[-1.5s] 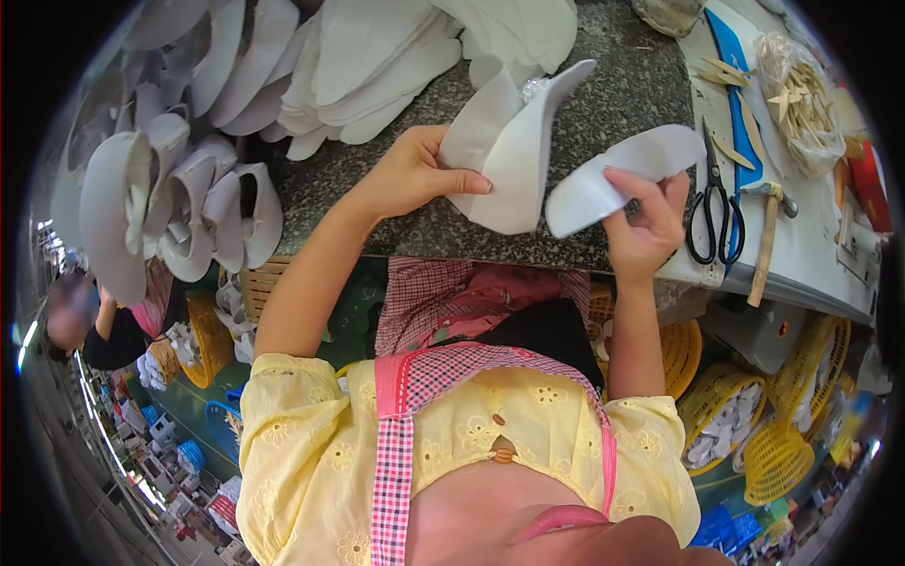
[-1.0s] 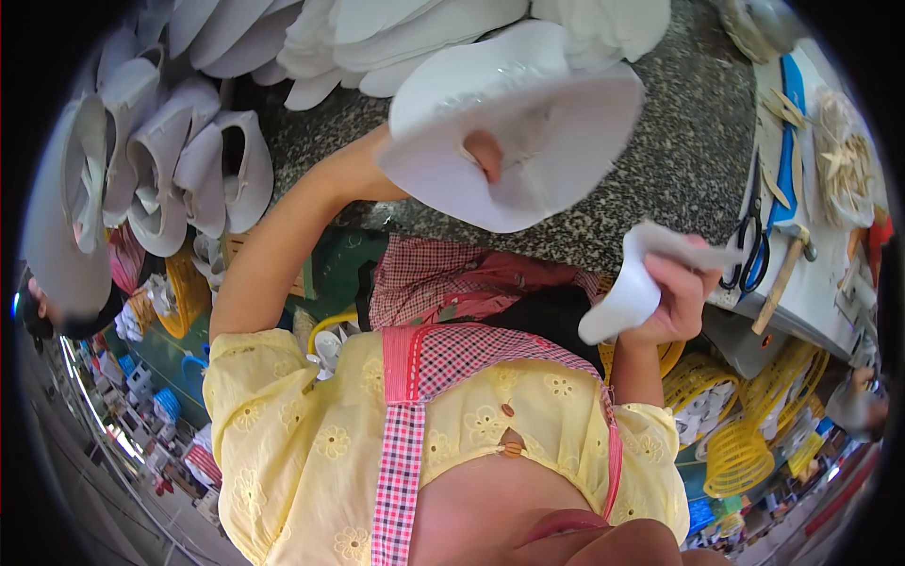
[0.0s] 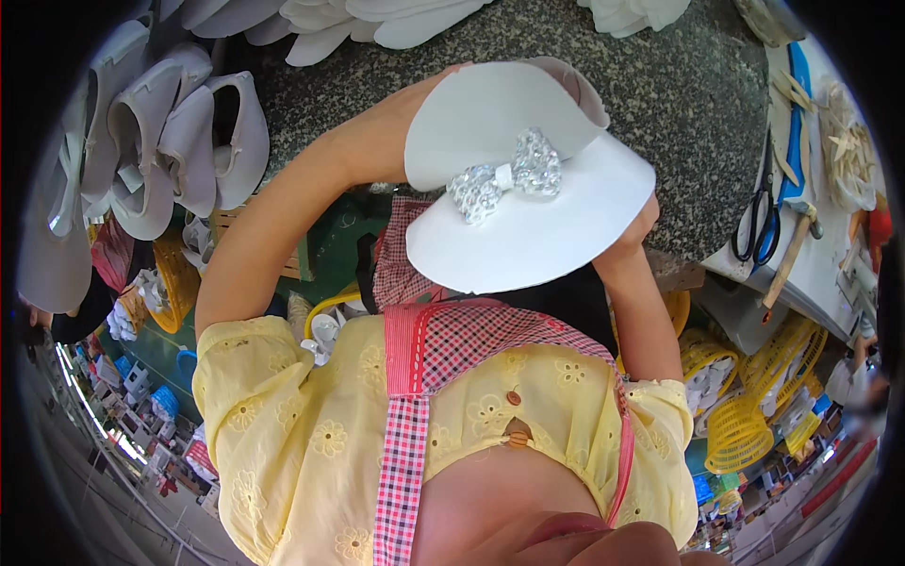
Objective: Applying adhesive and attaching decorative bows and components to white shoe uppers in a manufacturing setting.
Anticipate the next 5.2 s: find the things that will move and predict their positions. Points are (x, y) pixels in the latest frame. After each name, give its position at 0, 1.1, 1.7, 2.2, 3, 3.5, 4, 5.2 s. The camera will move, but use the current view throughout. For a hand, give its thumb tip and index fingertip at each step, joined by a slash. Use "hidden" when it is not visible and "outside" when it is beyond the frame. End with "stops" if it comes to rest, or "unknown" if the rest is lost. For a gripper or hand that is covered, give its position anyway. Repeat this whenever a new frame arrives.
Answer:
white shoe upper with rhinestone bow: (526, 181) (537, 122) (569, 114) (575, 90) (604, 140) (554, 60) (518, 115) (555, 90)
white curved heel stiffener piece: hidden hidden hidden (549, 154) (549, 132) (549, 117) (523, 168) (566, 129)
left hand: (480, 162)/(520, 114) (475, 146)/(502, 105) (499, 158)/(538, 113) (519, 140)/(524, 128) (512, 172)/(531, 130) (494, 179)/(505, 161) (494, 216)/(508, 195) (515, 211)/(516, 186)
right hand: (569, 171)/(577, 163) (561, 163)/(574, 145) (554, 163)/(563, 138) (599, 128)/(630, 98) (587, 179)/(580, 143) (573, 172)/(568, 136) (546, 137)/(539, 110) (576, 146)/(556, 122)

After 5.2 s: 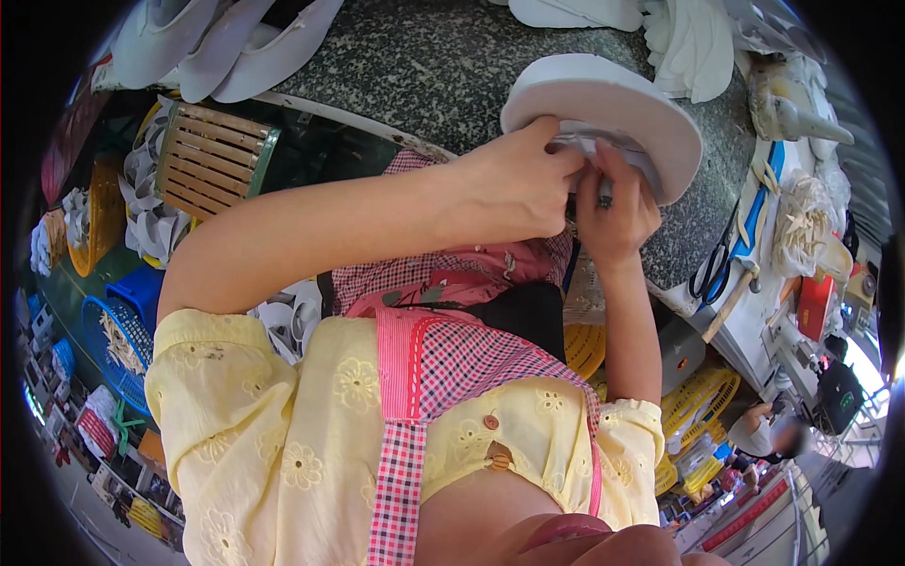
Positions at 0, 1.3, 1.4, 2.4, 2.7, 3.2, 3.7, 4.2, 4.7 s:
white shoe upper with rhinestone bow: (605, 116) (555, 131) (555, 131) (578, 132) (601, 127) (685, 139) (738, 184) (641, 148) (622, 131)
white curved heel stiffener piece: (601, 150) (554, 173) (552, 173) (571, 171) (582, 162) hidden hidden hidden hidden
flat bamboo stick: (743, 230) (743, 230) (743, 230) (743, 230) (743, 230) (743, 230) (743, 230) (737, 220) (620, 168)
left hand: (529, 206)/(535, 185) (488, 198)/(512, 177) (488, 198)/(507, 178) (503, 205)/(505, 186) (522, 190)/(550, 163) (680, 231)/(672, 156) (710, 215)/(721, 175) (597, 144)/(602, 132) (547, 134)/(577, 125)
right hand: (599, 167)/(599, 141) (580, 204)/(581, 167) (581, 206)/(581, 168) (579, 219)/(575, 183) (595, 199)/(590, 173) (685, 225)/(699, 181) (699, 260)/(725, 239) (748, 237)/(755, 234) (622, 182)/(629, 171)

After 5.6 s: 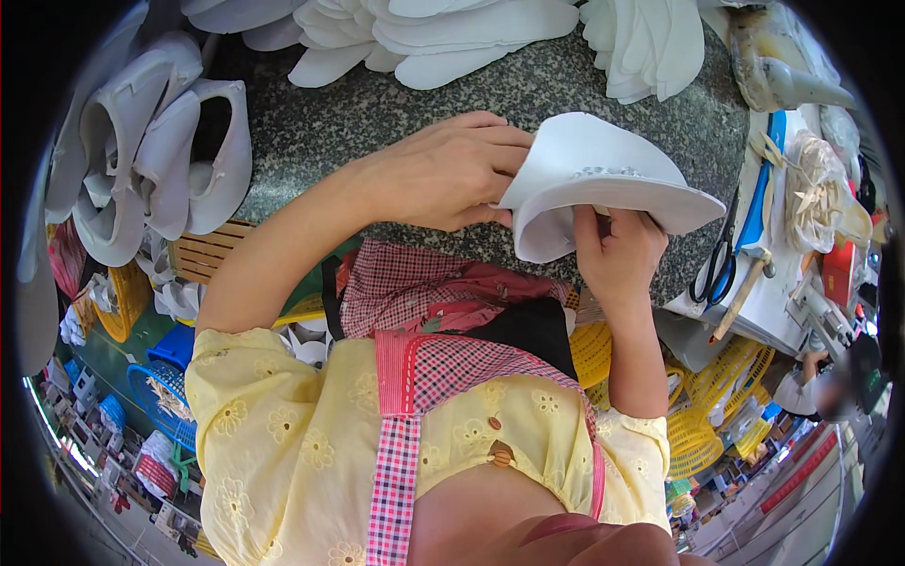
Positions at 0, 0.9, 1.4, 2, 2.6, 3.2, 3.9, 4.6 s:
white shoe upper with rhinestone bow: (594, 181) (627, 171) (620, 174) (622, 165) (712, 225) (719, 199) (660, 184) (678, 225)
left hand: (496, 216)/(530, 194) (528, 204)/(553, 184) (524, 200)/(552, 181) (531, 196)/(560, 176) (688, 261)/(749, 217) (672, 287)/(676, 245) (605, 254)/(632, 227) (607, 245)/(627, 222)
right hand: (583, 203)/(586, 191) (588, 189)/(590, 180) (599, 186)/(610, 177) (582, 210)/(589, 185) (700, 281)/(699, 199) (716, 259)/(702, 192) (672, 224)/(658, 172) (618, 237)/(668, 213)

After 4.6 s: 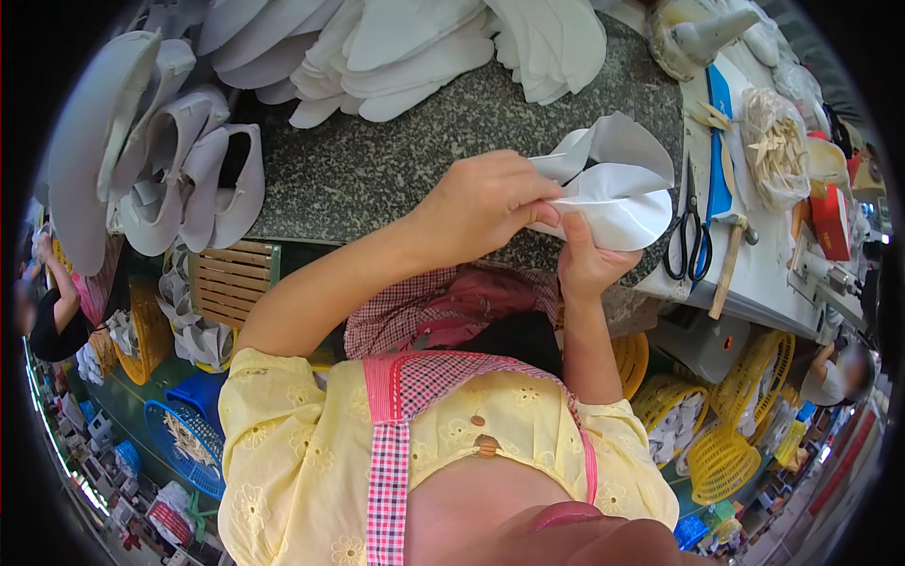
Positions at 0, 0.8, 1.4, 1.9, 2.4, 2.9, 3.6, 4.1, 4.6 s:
white shoe upper with rhinestone bow: (611, 187) (565, 192) (564, 172) (565, 163) (560, 186) (554, 183) (551, 198) (527, 198) (552, 194)
left hand: (547, 218)/(559, 193) (505, 237)/(507, 219) (540, 235)/(542, 198) (531, 222)/(542, 200) (502, 218)/(518, 206) (517, 226)/(534, 204) (538, 228)/(532, 215) (552, 161)/(552, 162) (567, 148)/(560, 159)
right hand: (563, 215)/(605, 185) (597, 214)/(594, 180) (593, 208)/(592, 176) (598, 203)/(599, 171) (619, 215)/(608, 167) (605, 218)/(562, 177) (597, 200)/(591, 168) (575, 203)/(573, 158) (597, 191)/(583, 147)

